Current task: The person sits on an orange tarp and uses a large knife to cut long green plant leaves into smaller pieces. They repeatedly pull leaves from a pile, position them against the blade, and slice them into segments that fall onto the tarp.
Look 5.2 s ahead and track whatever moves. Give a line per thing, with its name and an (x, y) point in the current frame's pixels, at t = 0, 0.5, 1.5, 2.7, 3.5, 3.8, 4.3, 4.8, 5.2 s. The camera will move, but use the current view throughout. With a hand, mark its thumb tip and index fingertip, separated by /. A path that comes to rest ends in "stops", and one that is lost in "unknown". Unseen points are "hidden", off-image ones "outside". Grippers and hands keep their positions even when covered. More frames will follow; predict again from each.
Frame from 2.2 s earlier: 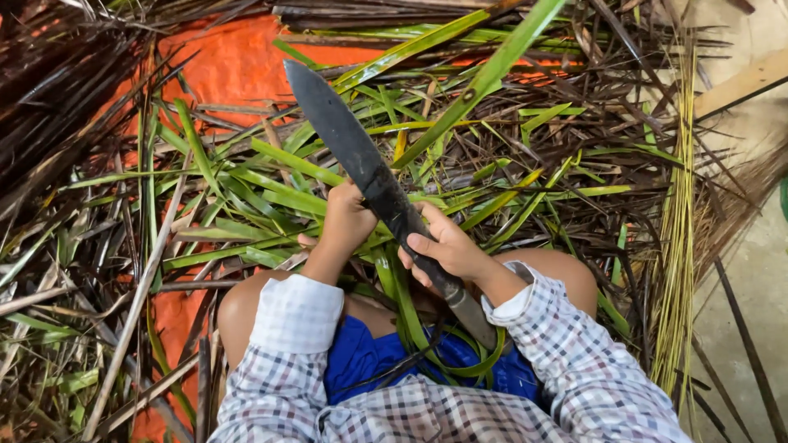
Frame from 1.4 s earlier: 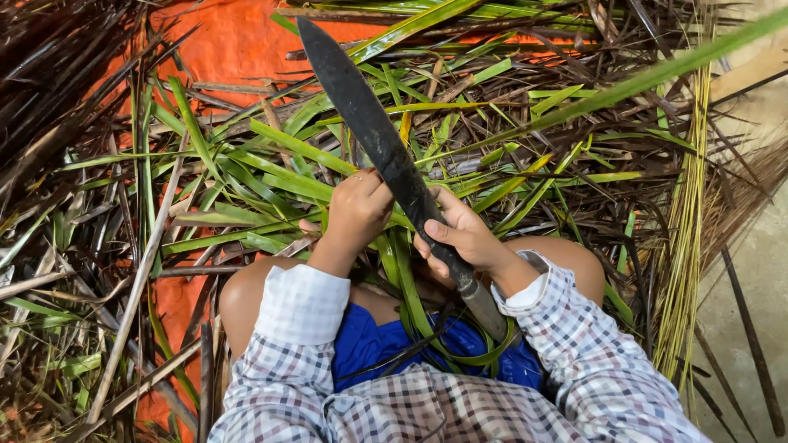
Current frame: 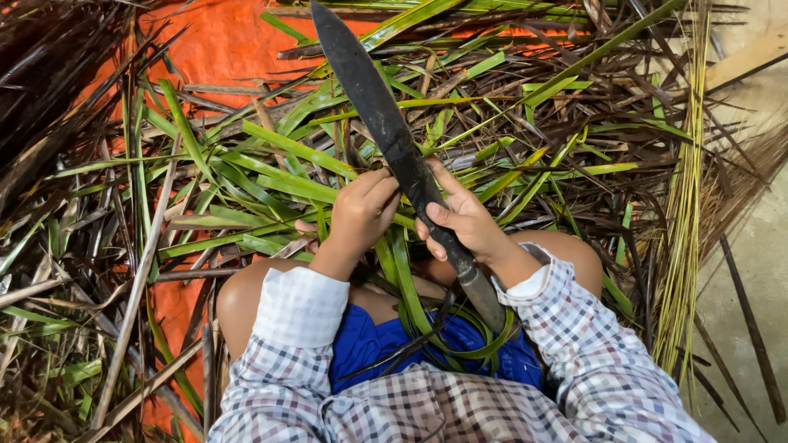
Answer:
large dark knife: (404, 160) (402, 163) (489, 147) (402, 175) (445, 161) (415, 169) (404, 183) (452, 168) (452, 163)
long green palm leaf with thin midrib: (554, 84) (535, 82) (541, 103) (542, 96) (524, 107) (547, 102) (496, 98) (514, 104) (521, 106)
left hand: (397, 187)/(398, 184) (394, 187)/(400, 181) (392, 183)/(395, 174) (391, 190)/(392, 181) (387, 185)/(395, 178) (395, 191)/(401, 184) (395, 196)/(405, 187) (382, 199)/(389, 196) (357, 197)/(363, 192)
right hand: (430, 208)/(426, 158) (426, 207)/(431, 152) (490, 153)/(496, 116) (420, 202)/(417, 159) (454, 185)/(456, 139) (435, 204)/(439, 151) (425, 211)/(431, 160) (462, 187)/(467, 140) (463, 186)/(473, 136)

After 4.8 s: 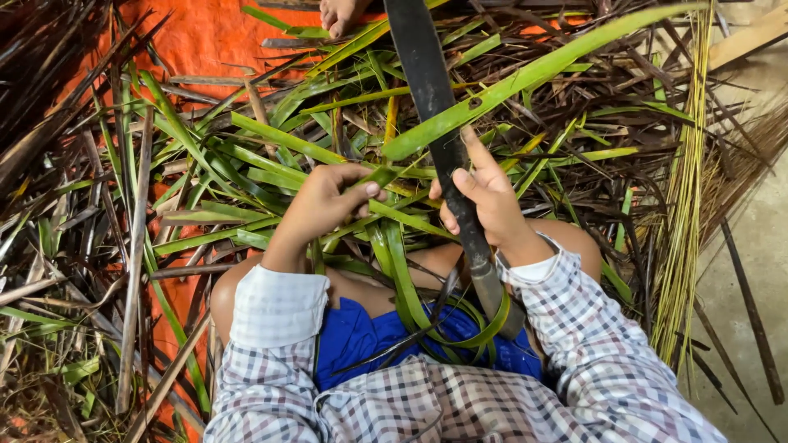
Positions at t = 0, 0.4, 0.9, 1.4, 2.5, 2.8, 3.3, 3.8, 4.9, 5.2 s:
large dark knife: (448, 154) (448, 149) (454, 148) (497, 142) (416, 154) (403, 158) (458, 144) (474, 141) (484, 133) (420, 143)
long green palm leaf with thin midrib: (511, 86) (519, 88) (525, 87) (524, 84) (539, 79) (537, 88) (524, 84) (539, 93) (556, 84) (561, 72)
left hand: (377, 187)/(384, 185) (352, 187)/(357, 181) (339, 184)/(347, 184) (314, 197)/(324, 192) (370, 173)/(380, 160) (372, 175)/(382, 164) (370, 174)/(381, 162) (358, 171)/(370, 160) (342, 174)/(352, 163) (389, 184)/(394, 166)
right hand: (458, 174)/(463, 125) (460, 172)/(469, 121) (465, 170)/(475, 118) (497, 145)/(511, 95) (432, 189)/(437, 132) (426, 194)/(432, 135) (463, 169)/(475, 111) (478, 165)/(488, 110) (488, 166)/(502, 112) (442, 190)/(451, 132)

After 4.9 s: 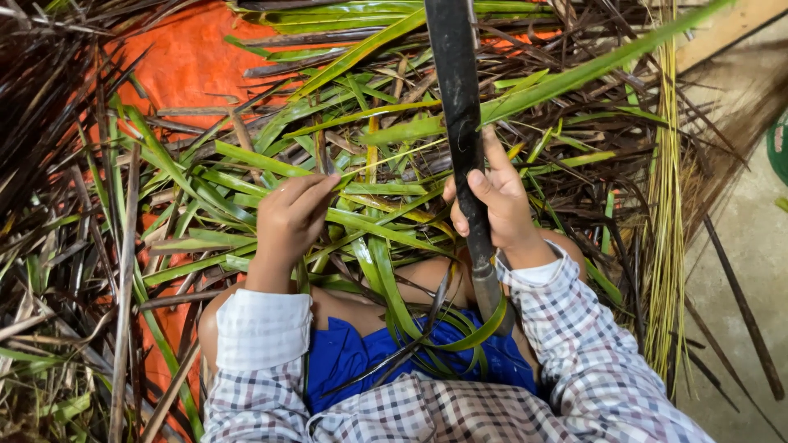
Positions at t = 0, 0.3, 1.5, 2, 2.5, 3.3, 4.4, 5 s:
large dark knife: (465, 145) (405, 158) (378, 181) (358, 213) (352, 230) (373, 201) (555, 131) (582, 128)
long green palm leaf with thin midrib: (529, 96) (533, 84) (513, 71) (287, 60) (227, 64) (283, 88) (366, 86) (321, 100)
left hand: (331, 191)/(340, 180) (377, 198)/(381, 181) (356, 183)/(363, 175) (232, 143)/(234, 133) (190, 147)/(193, 135) (247, 151)/(245, 141) (167, 162)/(169, 152) (108, 193)/(109, 187)
right hand: (471, 176)/(481, 124) (429, 202)/(434, 146) (402, 216)/(404, 162) (380, 231)/(365, 191) (367, 242)/(351, 216) (394, 215)/(379, 192) (569, 105)/(570, 95) (600, 115)/(602, 103)

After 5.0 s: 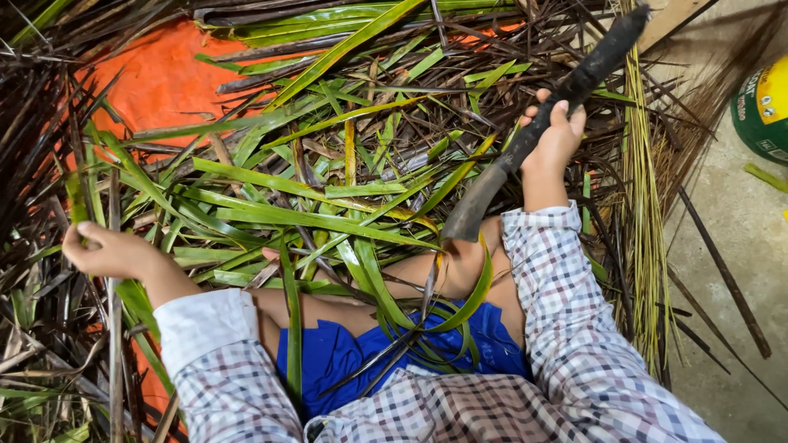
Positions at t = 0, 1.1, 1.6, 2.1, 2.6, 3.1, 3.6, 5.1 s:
large dark knife: (548, 117) (334, 200) (339, 195) (362, 177) (380, 170) (415, 161) (419, 159) (466, 150)
long green palm leaf with thin midrib: (289, 113) (435, 98) (465, 97) (469, 99) (479, 107) (479, 122) (463, 132) (389, 165)
left hand: (78, 230)/(79, 223) (339, 200)/(345, 196) (339, 206)/(350, 201) (347, 203)/(358, 207) (339, 205)/(351, 205) (293, 209)/(304, 208) (257, 213)/(264, 205) (280, 207)/(282, 211)
right hand: (563, 102)/(565, 90) (381, 239)/(373, 173) (389, 238)/(377, 176) (398, 228)/(385, 168) (410, 219)/(403, 158) (429, 200)/(430, 138) (433, 197)/(437, 135) (475, 187)/(487, 126)

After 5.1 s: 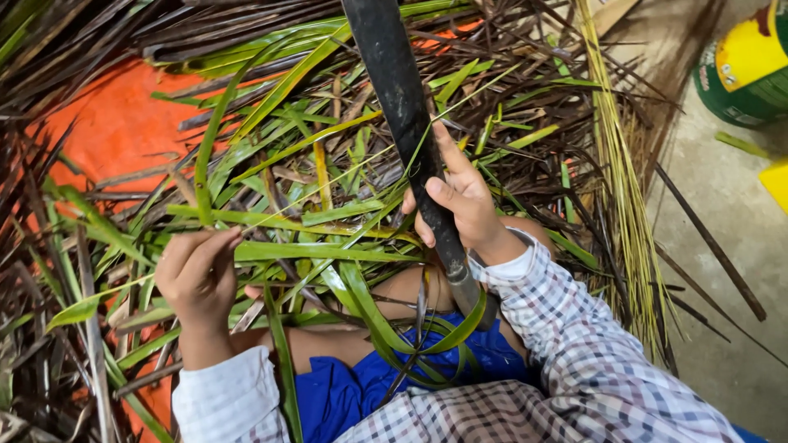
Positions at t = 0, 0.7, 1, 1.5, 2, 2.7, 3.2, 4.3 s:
large dark knife: (416, 148) (448, 143) (449, 144) (458, 141) (480, 145) (327, 178) (431, 149) (344, 181)
long green palm leaf with thin midrib: (345, 172) (295, 186) (275, 182) (257, 177) (199, 202) (407, 106) (398, 124) (423, 121)
left hand: (238, 229)/(241, 232) (179, 226)/(173, 232) (135, 232)/(147, 234) (77, 235)/(78, 240) (22, 283)/(12, 277) (327, 218)/(328, 205) (306, 220)/(308, 213) (304, 227)/(315, 220)
right hand: (429, 184)/(434, 122) (455, 170)/(465, 109) (458, 167)/(469, 108) (463, 161)/(480, 102) (482, 144)/(509, 88) (367, 228)/(356, 169) (433, 160)/(440, 108) (369, 225)/(361, 167)

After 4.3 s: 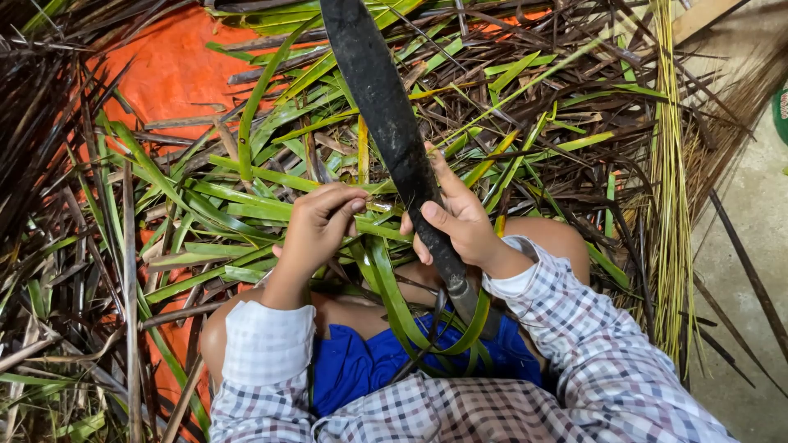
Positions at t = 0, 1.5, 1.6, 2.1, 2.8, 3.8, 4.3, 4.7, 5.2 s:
large dark knife: (406, 158) (417, 156) (422, 153) (447, 147) (461, 150) (470, 154) (466, 154) (493, 154) (526, 152)
long green palm leaf with thin midrib: (499, 107) (502, 115) (499, 119) (489, 132) (487, 133) (470, 140) (446, 150) (428, 142) (390, 133)
left hand: (356, 198)/(368, 193) (332, 227)/(346, 227) (324, 228)/(338, 228) (288, 229)/(301, 230) (253, 193)/(259, 194) (293, 202)/(290, 188) (303, 198)/(313, 198) (250, 196)/(261, 198) (181, 188)/(192, 190)
right hand: (425, 207)/(425, 146) (431, 198)/(435, 138) (434, 195)/(439, 135) (453, 181)/(463, 124) (465, 176)/(478, 121) (472, 175)/(493, 117) (469, 177)/(486, 120) (493, 160)/(516, 104) (532, 138)/(568, 92)

